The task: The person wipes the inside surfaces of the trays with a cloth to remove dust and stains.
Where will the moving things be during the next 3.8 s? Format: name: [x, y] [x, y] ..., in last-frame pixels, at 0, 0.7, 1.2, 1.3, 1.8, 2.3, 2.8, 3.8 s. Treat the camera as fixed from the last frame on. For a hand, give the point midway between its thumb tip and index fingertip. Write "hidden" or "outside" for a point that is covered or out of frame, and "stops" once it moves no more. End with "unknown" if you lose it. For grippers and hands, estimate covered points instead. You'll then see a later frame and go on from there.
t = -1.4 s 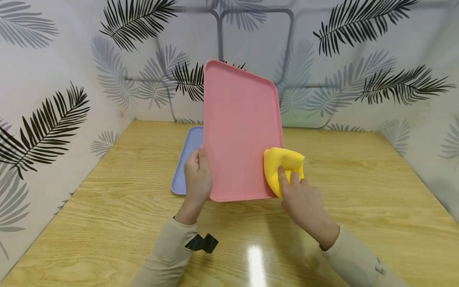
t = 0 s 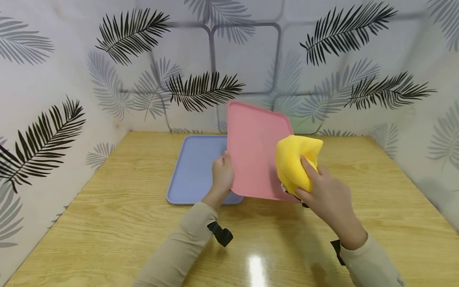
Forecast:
pink tray: [263, 151] [269, 164] [271, 166] [272, 165] [275, 165] [277, 165] stops
yellow cloth: [297, 163] [299, 166] [299, 168] [299, 168] [296, 172] [297, 174] [313, 174] [352, 199]
left hand: [231, 157] [240, 163] [244, 165] [245, 166] [250, 168] [252, 166] [254, 167] [254, 169]
right hand: [295, 172] [296, 173] [297, 175] [297, 175] [295, 178] [296, 180] [311, 182] [343, 208]

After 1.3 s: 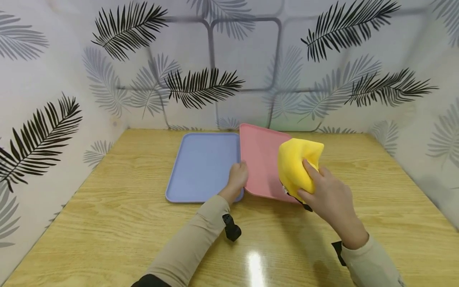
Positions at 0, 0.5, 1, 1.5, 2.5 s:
yellow cloth: [299, 167] [296, 170] [297, 172] [313, 172] [352, 197]
left hand: [244, 164] [250, 165] [251, 163] [254, 165] [253, 167]
right hand: [297, 173] [295, 176] [296, 178] [311, 180] [343, 206]

